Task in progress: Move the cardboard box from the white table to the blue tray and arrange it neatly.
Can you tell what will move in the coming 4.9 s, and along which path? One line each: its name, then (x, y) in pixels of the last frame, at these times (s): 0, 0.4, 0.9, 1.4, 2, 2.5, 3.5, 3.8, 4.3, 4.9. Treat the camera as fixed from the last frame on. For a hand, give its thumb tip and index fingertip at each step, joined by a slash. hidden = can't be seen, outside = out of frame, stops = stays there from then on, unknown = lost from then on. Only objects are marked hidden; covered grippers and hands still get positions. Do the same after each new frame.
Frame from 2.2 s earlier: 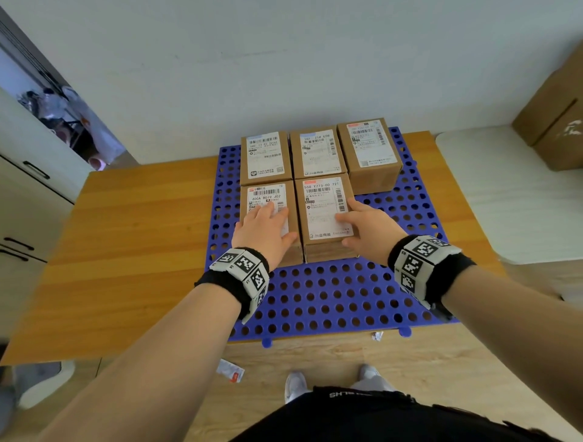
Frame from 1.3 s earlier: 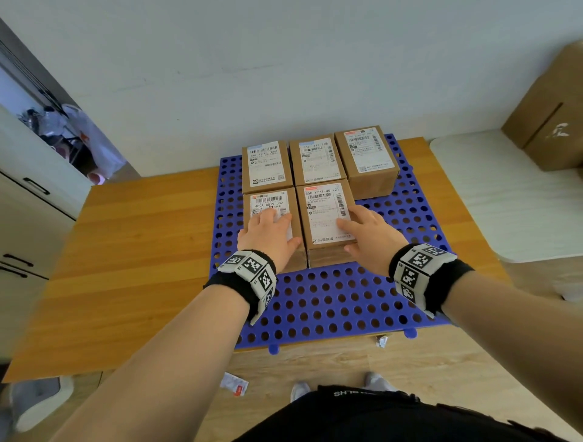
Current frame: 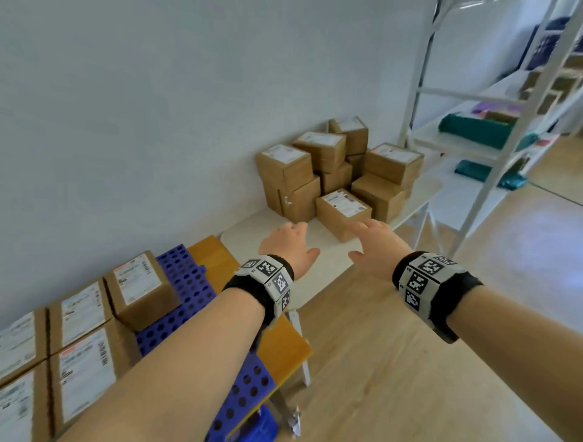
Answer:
small cardboard box with white shipping label: (343, 213) (343, 213) (342, 210) (344, 219) (279, 256) (202, 326) (166, 331) (169, 329) (171, 328) (164, 321)
left hand: (318, 246)/(303, 228) (347, 217)/(337, 204) (347, 223)/(336, 214) (352, 226)/(338, 213) (285, 273)/(267, 250) (195, 359)/(178, 329) (117, 374)/(102, 352) (116, 376)/(102, 354) (116, 377)/(102, 354) (81, 427)/(37, 390)
right hand: (350, 250)/(346, 221) (370, 217)/(367, 200) (363, 221)/(359, 202) (362, 224)/(362, 210) (303, 263)/(293, 243) (221, 346)/(207, 307) (175, 348)/(170, 317) (177, 348)/(171, 311) (175, 347)/(170, 310) (129, 390)/(107, 360)

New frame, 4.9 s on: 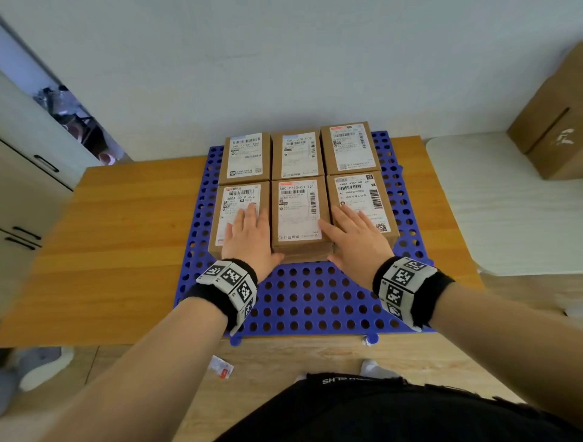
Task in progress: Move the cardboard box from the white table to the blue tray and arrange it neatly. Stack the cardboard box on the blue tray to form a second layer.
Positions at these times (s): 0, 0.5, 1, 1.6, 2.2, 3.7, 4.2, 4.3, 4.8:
small cardboard box with white shipping label: (572, 75) (572, 75) (572, 75) (572, 75) (572, 75) outside outside outside (501, 49)
left hand: (283, 251)/(263, 204) (283, 248)/(265, 204) (296, 223)/(277, 196) (364, 136)/(359, 118) outside outside outside outside (549, 76)/outside
right hand: (327, 250)/(317, 213) (328, 250)/(316, 214) (326, 237)/(321, 202) (396, 159)/(408, 111) outside outside outside outside outside

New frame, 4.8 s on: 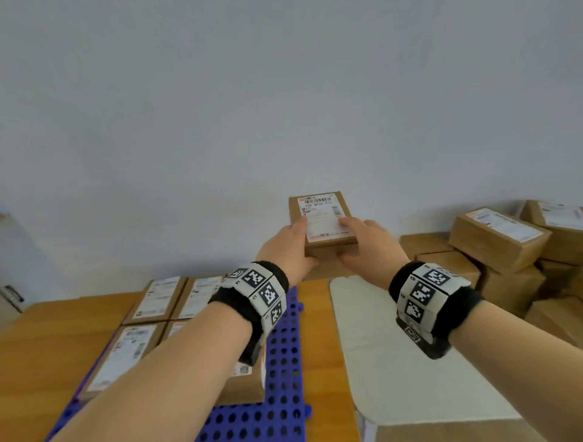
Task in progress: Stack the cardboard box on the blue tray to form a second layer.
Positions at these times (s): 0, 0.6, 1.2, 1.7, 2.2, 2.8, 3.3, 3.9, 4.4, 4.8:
small cardboard box with white shipping label: (323, 228) (193, 255) (156, 273) (158, 279) (158, 280) (160, 280) (163, 281) (159, 280) stops
left hand: (317, 256)/(305, 213) (171, 290)/(162, 243) (123, 297)/(128, 261) (122, 300)/(129, 271) (121, 303)/(128, 272) (123, 303)/(129, 279) (123, 304)/(130, 278) (121, 302)/(126, 277) (150, 287)/(161, 271) (229, 315)/(244, 290)
right hand: (339, 252)/(338, 215) (199, 274)/(196, 242) (148, 288)/(153, 268) (153, 290)/(154, 272) (150, 293)/(150, 273) (150, 294)/(149, 278) (150, 295)/(150, 276) (139, 294)/(147, 276) (170, 294)/(184, 282) (247, 327)/(266, 309)

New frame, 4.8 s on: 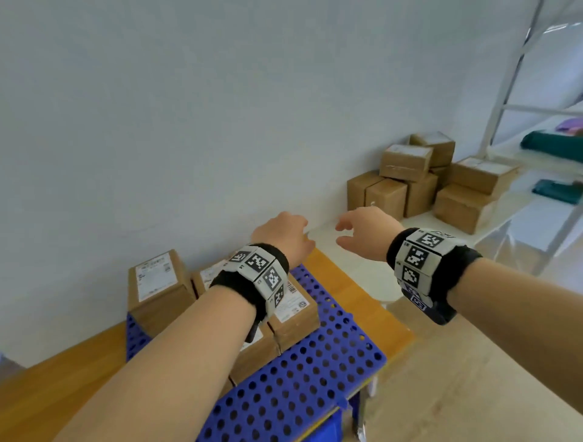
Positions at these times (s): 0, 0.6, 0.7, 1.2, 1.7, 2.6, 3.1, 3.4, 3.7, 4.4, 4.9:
small cardboard box with white shipping label: (483, 175) (483, 175) (483, 175) (483, 175) (487, 167) (477, 143) (394, 163) (356, 193) (306, 223) (222, 259) (208, 258)
left hand: (314, 237)/(307, 223) (469, 207)/(455, 196) (473, 200)/(460, 188) (485, 169)/(475, 162) (500, 178)/(476, 160) (476, 163)/(461, 140) (391, 186)/(376, 158) (356, 217)/(335, 187) (307, 249)/(283, 218) (230, 275)/(219, 272) (180, 275)/(176, 273)
right hand: (337, 234)/(335, 224) (512, 202)/(507, 204) (514, 196)/(507, 198) (518, 168)/(510, 165) (516, 173)/(505, 157) (497, 155)/(489, 137) (416, 177)/(403, 155) (378, 204)/(362, 183) (327, 231)/(311, 210) (248, 269)/(241, 248) (226, 271)/(217, 255)

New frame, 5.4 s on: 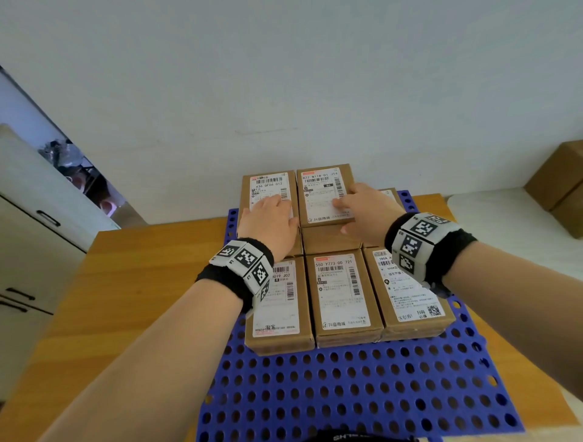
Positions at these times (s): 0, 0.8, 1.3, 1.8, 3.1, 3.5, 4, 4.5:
left hand: (295, 214)/(289, 203) (296, 214)/(290, 202) (296, 215)/(290, 201) (297, 213)/(287, 207) outside outside outside outside
right hand: (338, 228)/(333, 202) (339, 227)/(333, 204) (343, 227)/(334, 204) (346, 227)/(335, 198) outside outside outside outside

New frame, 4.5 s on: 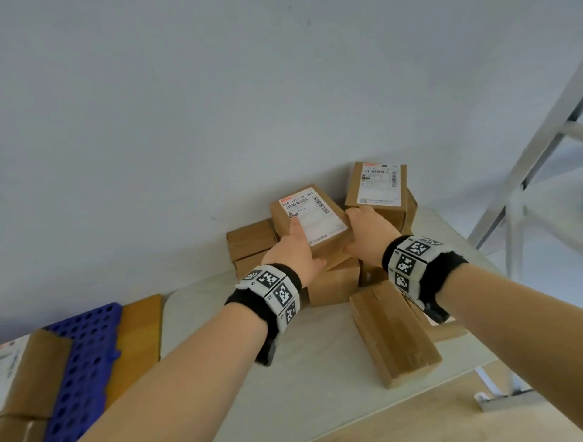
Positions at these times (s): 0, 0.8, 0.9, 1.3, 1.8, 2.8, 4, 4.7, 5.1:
small cardboard box with white shipping label: (312, 223) (60, 326) (11, 357) outside outside outside outside outside outside
left hand: (325, 255)/(293, 212) (49, 370)/(35, 314) (1, 402)/outside outside outside outside outside outside outside
right hand: (349, 241)/(346, 222) (71, 367)/(73, 309) (19, 396)/(24, 336) outside outside outside outside outside outside

